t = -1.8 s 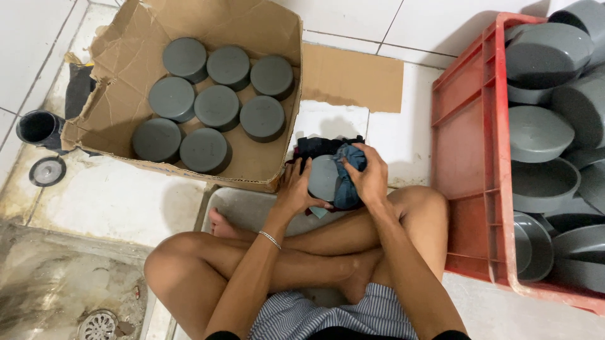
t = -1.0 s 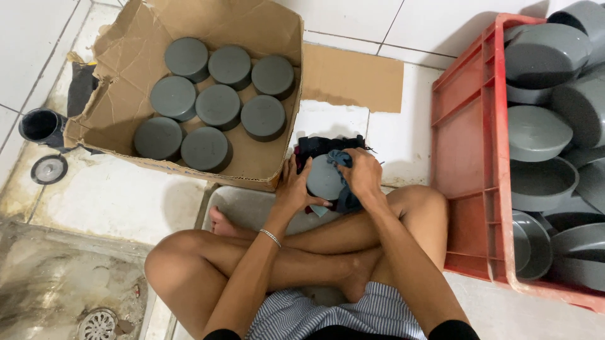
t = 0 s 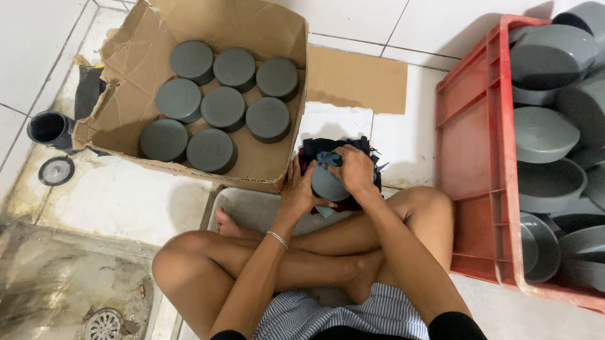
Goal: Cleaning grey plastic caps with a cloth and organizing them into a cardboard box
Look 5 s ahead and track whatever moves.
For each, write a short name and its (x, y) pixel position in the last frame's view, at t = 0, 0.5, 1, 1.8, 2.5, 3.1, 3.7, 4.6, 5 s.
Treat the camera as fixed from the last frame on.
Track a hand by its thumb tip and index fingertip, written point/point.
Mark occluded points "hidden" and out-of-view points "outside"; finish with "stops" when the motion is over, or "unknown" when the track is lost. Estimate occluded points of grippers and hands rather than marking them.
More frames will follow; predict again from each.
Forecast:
blue cloth: (331, 160) (336, 155) (333, 159) (336, 157) (337, 160) (347, 173) (343, 190) (351, 179) (330, 180)
right hand: (329, 170)/(331, 155) (332, 163)/(339, 150) (332, 168)/(337, 153) (328, 166)/(341, 154) (335, 167)/(339, 153) (344, 181)/(344, 167) (335, 198)/(340, 185) (345, 186)/(350, 175) (321, 186)/(326, 177)

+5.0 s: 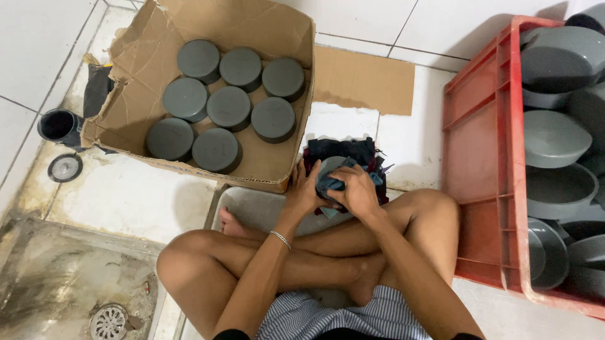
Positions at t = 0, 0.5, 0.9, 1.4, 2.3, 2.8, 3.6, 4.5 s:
blue cloth: (335, 182) (345, 167) (344, 193) (335, 172) (335, 186) (346, 168) (340, 167) (342, 172)
right hand: (325, 189)/(330, 179) (340, 174)/(344, 162) (335, 200)/(342, 191) (327, 182)/(328, 168) (328, 195)/(329, 183) (342, 178)/(347, 152) (336, 179)/(340, 159) (340, 183)/(343, 164)

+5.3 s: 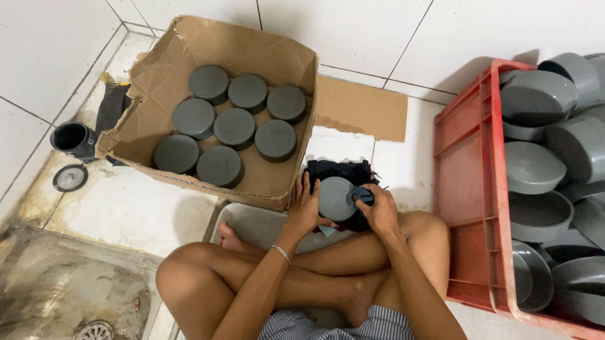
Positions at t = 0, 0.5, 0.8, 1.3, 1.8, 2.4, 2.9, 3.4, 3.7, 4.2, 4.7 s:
grey plastic cap: (337, 198) (338, 199) (337, 210) (324, 211) (271, 161) (256, 161) (257, 174) (256, 179) stops
blue cloth: (360, 195) (359, 182) stops
left hand: (336, 227)/(318, 180) (340, 227)/(329, 181) (338, 240)/(328, 189) (328, 249)/(308, 183) (281, 198)/(256, 134) (256, 192)/(251, 136) (246, 189)/(256, 153) (249, 181)/(253, 171) stops
right hand: (356, 201)/(362, 189) (361, 181)/(370, 179) (356, 188)/(367, 175) (335, 220)/(337, 171) (285, 204)/(273, 130) (268, 190)/(255, 140) (264, 194)/(264, 162) (265, 169)/(259, 155) (266, 169)/(265, 162) (268, 168)/(269, 164) (269, 167)/(269, 166)

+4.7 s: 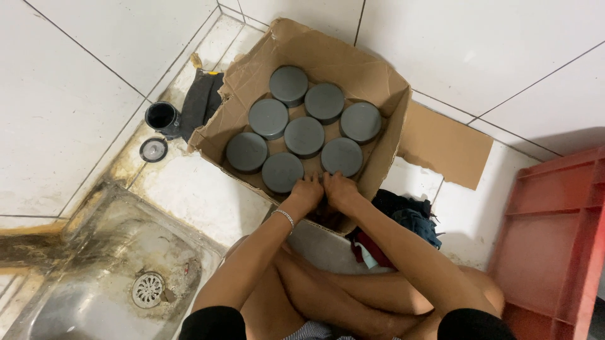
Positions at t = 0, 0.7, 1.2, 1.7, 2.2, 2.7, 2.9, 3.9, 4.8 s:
left hand: (309, 198)/(314, 187) (309, 199)/(315, 188) (309, 201)/(315, 190) (305, 206)/(316, 190) (308, 203)/(317, 188) (314, 198)/(317, 192) (313, 199)/(317, 194) (445, 239)/(426, 227) outside
right hand: (332, 188)/(332, 186) (335, 194)/(328, 179) (340, 200)/(328, 178) (343, 203)/(328, 178) (335, 201)/(327, 176) (340, 199)/(327, 177) (338, 198)/(328, 178) (436, 247)/(446, 217) outside

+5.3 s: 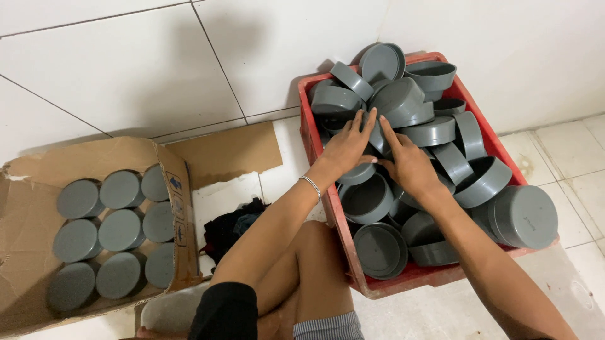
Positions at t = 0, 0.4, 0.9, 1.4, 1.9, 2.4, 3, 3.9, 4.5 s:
grey plastic cap: (380, 134) (382, 131) (357, 142) (295, 180) (250, 222) (236, 251) (231, 256) (239, 244) (236, 243)
left hand: (374, 160)/(373, 110) (376, 162)/(374, 106) (346, 177)/(354, 114) (288, 215)/(288, 153) (244, 257)/(242, 199) (228, 283)/(230, 232) (220, 286)/(223, 238) (222, 277)/(230, 229) (243, 271)/(209, 235)
right hand: (382, 162)/(383, 117) (388, 158)/(385, 113) (369, 155)/(367, 115) (295, 229)/(295, 152) (254, 258)/(241, 198) (239, 281)/(226, 231) (234, 284)/(220, 240) (259, 240)/(244, 218) (251, 231)/(242, 216)

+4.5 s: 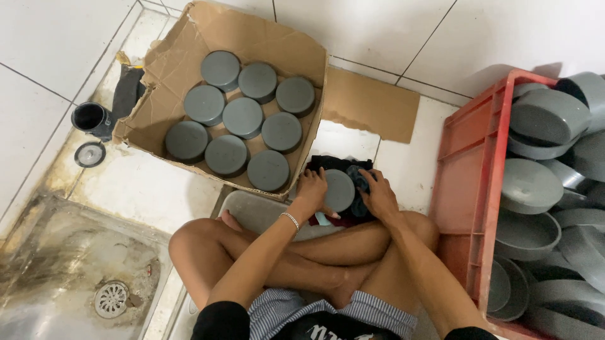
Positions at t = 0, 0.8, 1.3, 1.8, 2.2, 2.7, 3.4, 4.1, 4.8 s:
blue cloth: (358, 181) (340, 186) (340, 203) (331, 192) (341, 203) (330, 197) (334, 183) (331, 195) (339, 199)
left hand: (337, 220)/(321, 170) (332, 217)/(325, 166) (317, 198)/(327, 163) (312, 196)/(325, 167) (315, 198)/(328, 164) stops
right hand: (361, 190)/(360, 172) (337, 191)/(338, 178) (341, 210)/(343, 200) (330, 199)/(329, 189) (343, 210)/(347, 201) (329, 202)/(327, 192) (335, 195)/(338, 185) (334, 204)/(333, 194) (343, 206)/(344, 198)

